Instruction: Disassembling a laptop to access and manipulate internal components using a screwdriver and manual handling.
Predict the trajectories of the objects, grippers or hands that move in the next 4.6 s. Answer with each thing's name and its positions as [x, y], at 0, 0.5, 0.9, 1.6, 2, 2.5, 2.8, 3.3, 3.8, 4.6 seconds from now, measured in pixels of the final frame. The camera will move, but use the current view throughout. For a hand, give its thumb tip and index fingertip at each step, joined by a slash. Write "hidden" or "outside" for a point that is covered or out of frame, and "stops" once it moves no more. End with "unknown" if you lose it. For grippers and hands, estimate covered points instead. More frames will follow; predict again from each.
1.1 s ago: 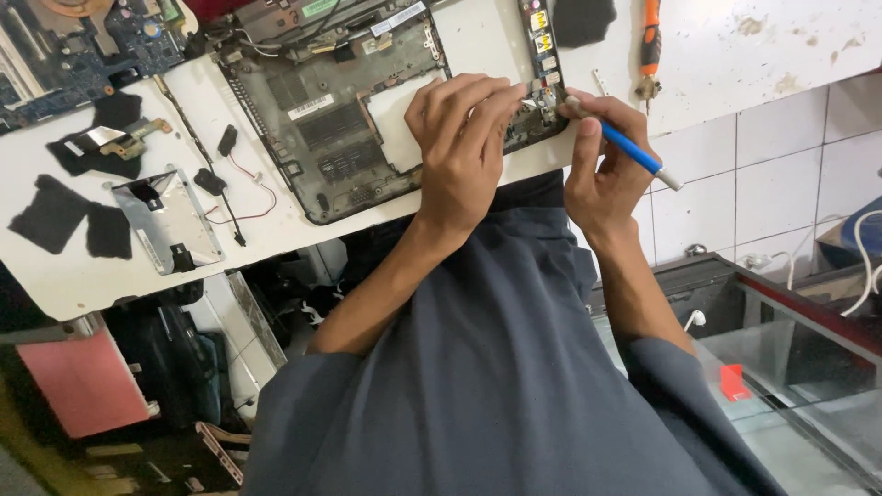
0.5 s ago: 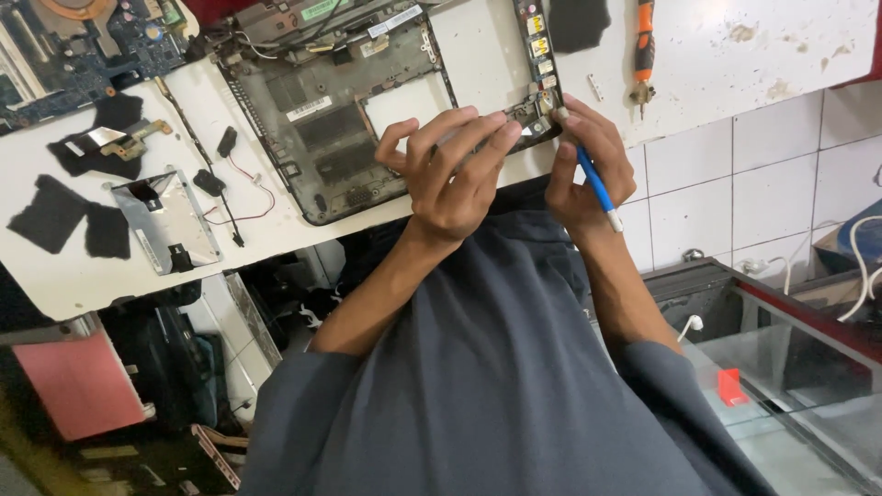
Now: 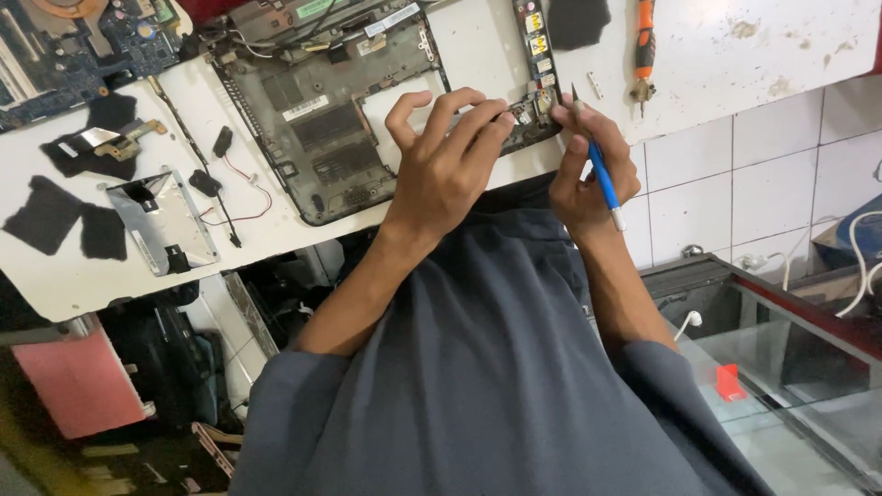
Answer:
small ribbon cable with blue tab: [515, 114] [521, 108] [520, 107] [504, 133] [498, 167] [443, 153] [436, 146] [504, 122] [536, 96] [541, 92]
left hand: [507, 112]/[507, 127] [511, 108]/[513, 126] [499, 112]/[529, 99] [502, 142]/[513, 110] [496, 191]/[497, 157] [428, 153]/[455, 149] [420, 150]/[442, 141] [495, 140]/[509, 126] [531, 96]/[528, 106] [535, 98]/[535, 100]

